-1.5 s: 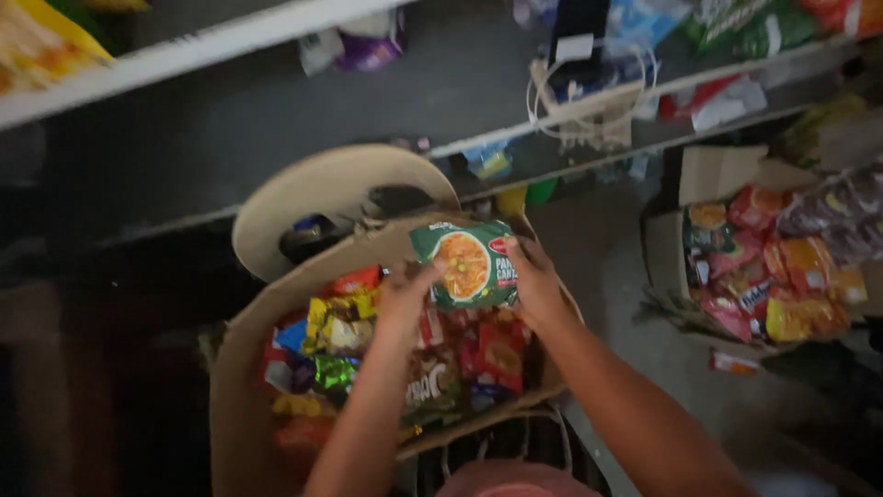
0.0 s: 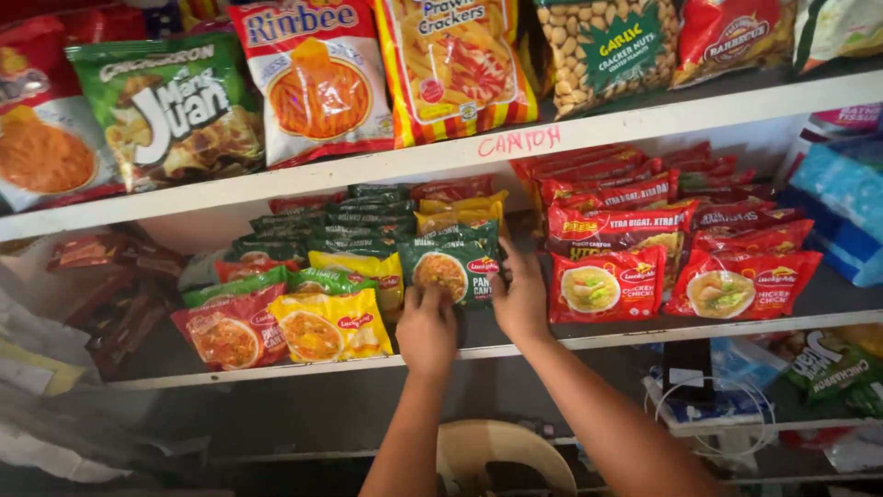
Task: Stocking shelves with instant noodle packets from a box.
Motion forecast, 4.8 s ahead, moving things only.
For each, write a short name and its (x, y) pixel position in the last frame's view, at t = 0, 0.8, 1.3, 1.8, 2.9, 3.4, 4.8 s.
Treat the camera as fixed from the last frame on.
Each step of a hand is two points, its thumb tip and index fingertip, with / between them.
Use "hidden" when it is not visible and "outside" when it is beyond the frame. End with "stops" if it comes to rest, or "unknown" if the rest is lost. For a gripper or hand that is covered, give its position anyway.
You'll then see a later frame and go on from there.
dark green pancit canton noodle packet: (451, 269) (465, 286) hidden hidden hidden (363, 301) (363, 301)
orange pancit canton noodle packet: outside outside outside outside outside outside (432, 272)
right hand: (492, 275)/(503, 238) (466, 289)/(466, 282) unknown

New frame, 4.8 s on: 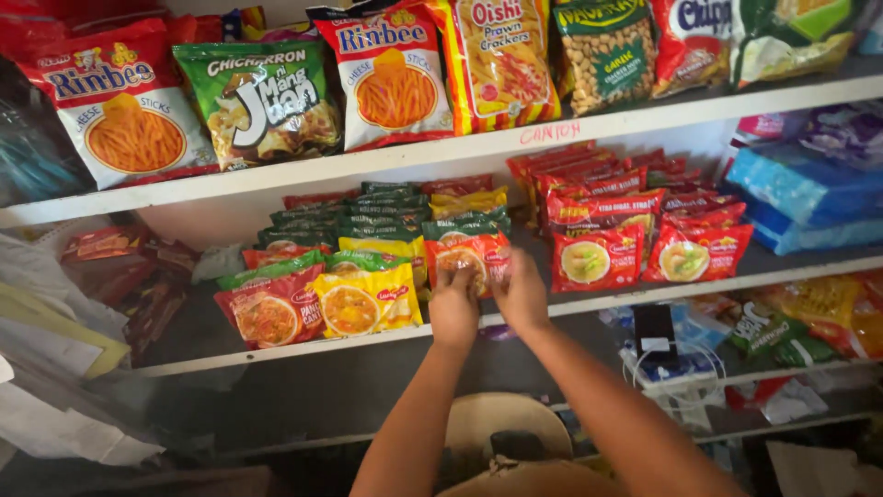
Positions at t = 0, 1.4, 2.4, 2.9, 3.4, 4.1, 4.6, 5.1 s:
orange pancit canton noodle packet: (469, 262) hidden hidden (468, 244) stops
orange pancit canton noodle packet: hidden outside outside outside outside (483, 282) (480, 280) (472, 279)
left hand: (469, 289)/(469, 266) outside outside outside outside (433, 298)/(415, 280) (465, 308)/(450, 281) (462, 306)/(453, 292)
right hand: (490, 279)/(506, 246) outside outside outside/(519, 493) outside (518, 284)/(526, 278) (500, 289)/(513, 266) (496, 286)/(518, 264)

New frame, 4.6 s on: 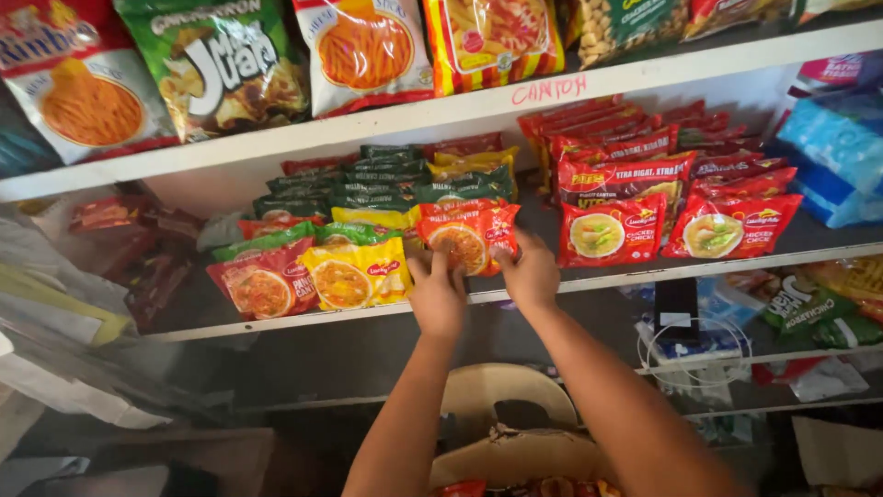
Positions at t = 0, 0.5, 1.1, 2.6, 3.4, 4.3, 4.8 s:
orange pancit canton noodle packet: (468, 242) (456, 239) (449, 252) hidden hidden (429, 280) (429, 280)
red chicken noodle packet: outside outside outside outside outside (500, 428) (532, 309)
left hand: (459, 269)/(443, 242) (456, 266)/(446, 253) (460, 276)/(456, 259) outside outside (476, 418)/(493, 416) (489, 295)/(476, 295)
right hand: (493, 250)/(508, 227) (489, 247)/(511, 225) (497, 239)/(518, 218) outside outside (547, 426)/(558, 390) (572, 312)/(573, 300)

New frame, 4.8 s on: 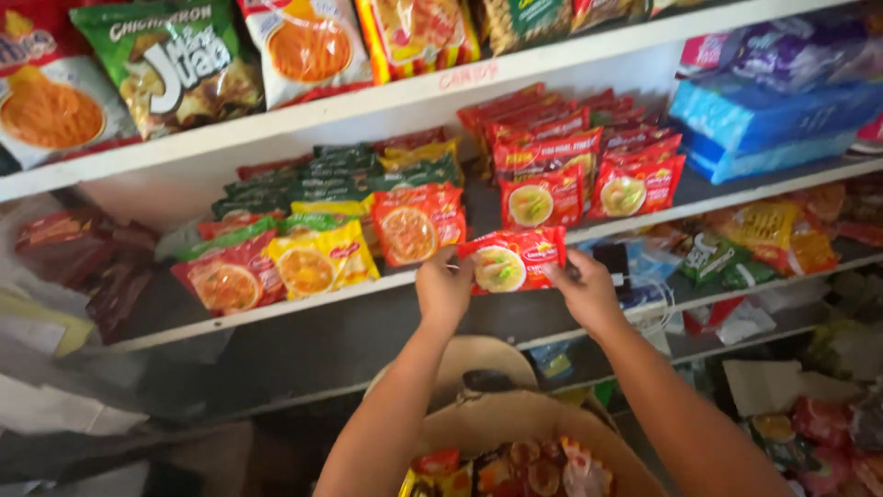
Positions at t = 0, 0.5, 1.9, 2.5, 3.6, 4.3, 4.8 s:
red chicken noodle packet: (513, 262) (501, 221) hidden hidden (523, 201) stops
dark red spicy beef noodle packet: hidden hidden outside outside (535, 376) (514, 253) (524, 231)
left hand: (474, 257)/(462, 259) (479, 234)/(464, 204) (538, 392)/(540, 385) (581, 482)/(568, 470) (493, 387)/(462, 357) (483, 267)/(468, 267) (499, 249)/(501, 225)
right hand: (546, 267)/(546, 258) (528, 220)/(536, 210) (570, 388)/(572, 387) outside (559, 381)/(552, 371) (548, 247)/(539, 241) (550, 224)/(561, 213)

